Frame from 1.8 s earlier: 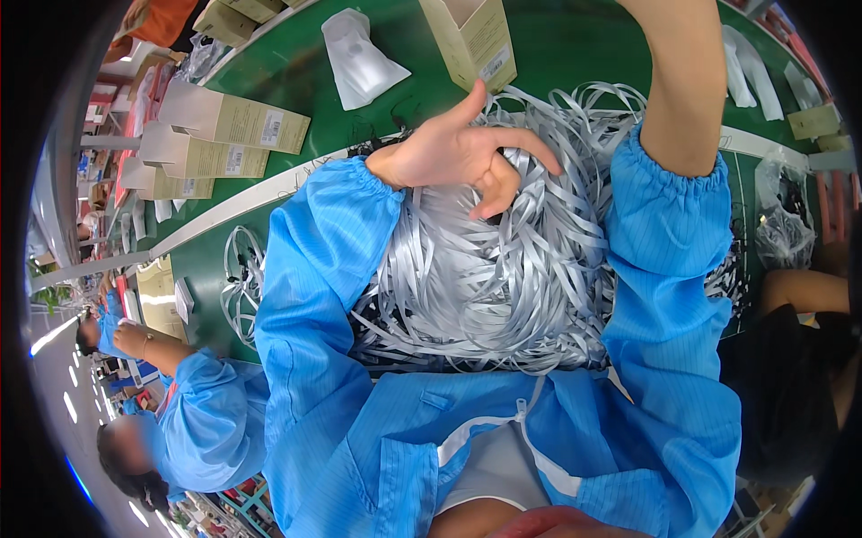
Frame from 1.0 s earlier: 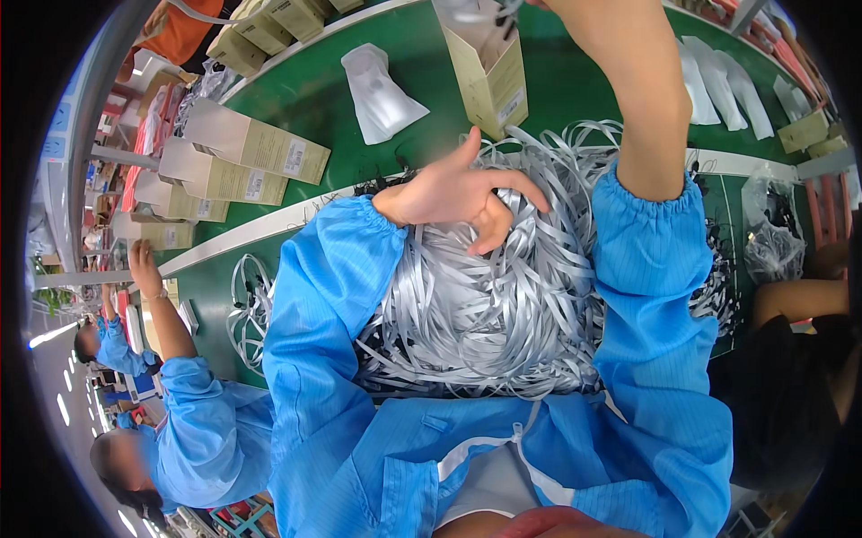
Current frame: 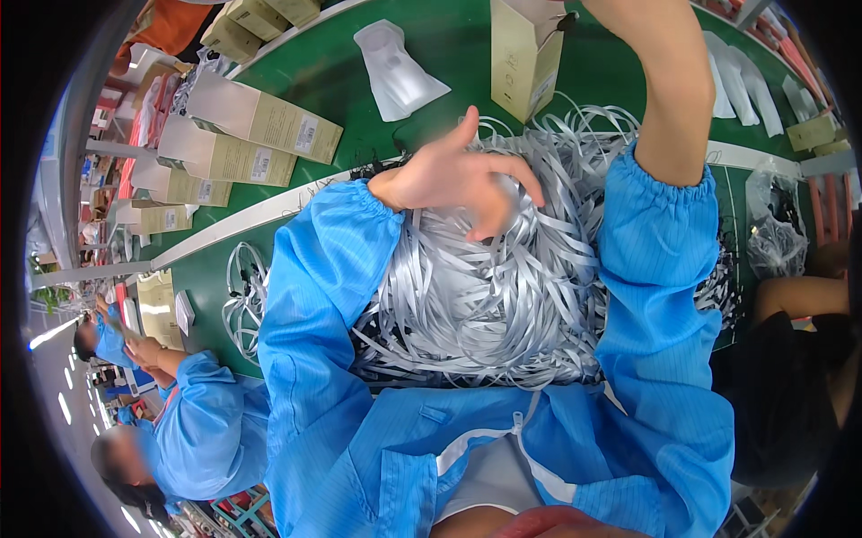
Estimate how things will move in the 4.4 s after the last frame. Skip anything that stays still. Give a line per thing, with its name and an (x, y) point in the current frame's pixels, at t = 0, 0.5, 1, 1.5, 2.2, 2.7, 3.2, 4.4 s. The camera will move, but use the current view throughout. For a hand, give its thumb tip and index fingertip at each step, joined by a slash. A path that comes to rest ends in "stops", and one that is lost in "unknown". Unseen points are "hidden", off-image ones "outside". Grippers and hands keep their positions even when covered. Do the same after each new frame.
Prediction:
silver-grey ribbon lanyard: hidden hidden hidden hidden (518, 60) (448, 100) (460, 88) (440, 65)
left hand: (474, 101)/(541, 204) (403, 79)/(452, 96) (475, 120)/(492, 105) (517, 100)/(545, 112) (452, 71)/(490, 37) (385, 64)/(356, 24) (494, 116)/(516, 118) (467, 78)/(487, 105)
right hand: outside outside outside outside outside (450, 112)/(472, 108) outside (456, 42)/(452, 29)

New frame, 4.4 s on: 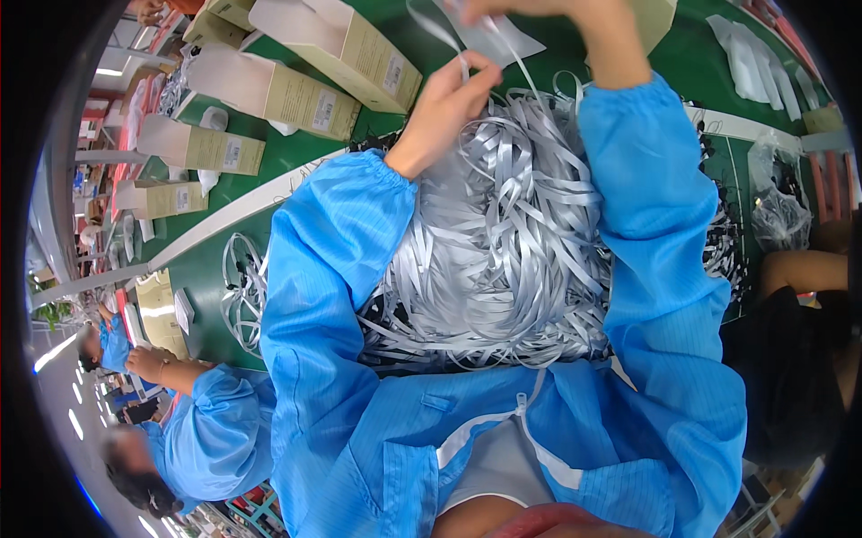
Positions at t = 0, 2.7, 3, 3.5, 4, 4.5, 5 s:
silver-grey ribbon lanyard: (455, 43) (615, 189) (522, 154) (508, 77) (521, 69) (522, 60) (522, 53)
left hand: (484, 56)/(501, 83) (524, 220)/(495, 220) (482, 226)/(454, 235) (415, 63)/(379, 136) (467, 39)/(509, 68) (520, 55)/(577, 139) (541, 61)/(577, 103)
right hand: (471, 22)/(467, 10) (733, 63)/(735, 34) (491, 73)/(484, 42) outside/(448, 11) outside outside outside

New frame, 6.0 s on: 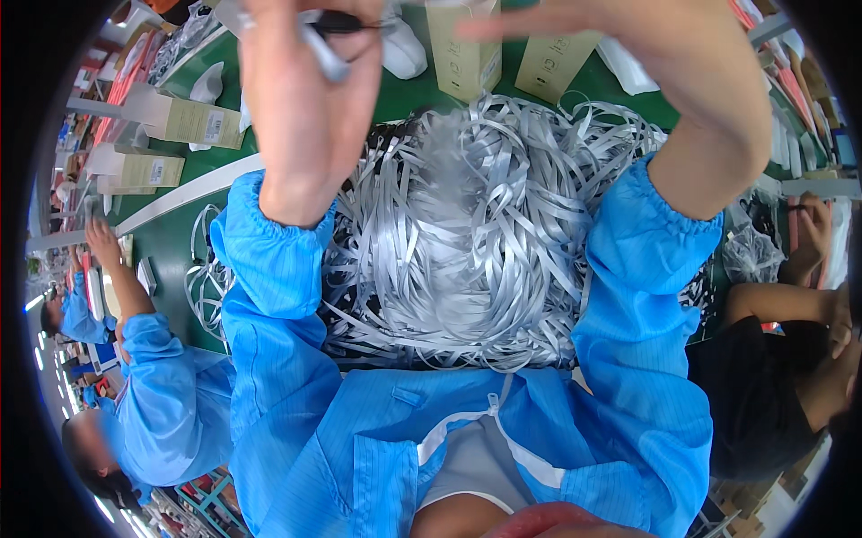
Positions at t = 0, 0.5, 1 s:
silver-grey ribbon lanyard: (330, 40) (331, 52) (635, 5)
left hand: outside (159, 61)/outside (546, 143)/(555, 70)

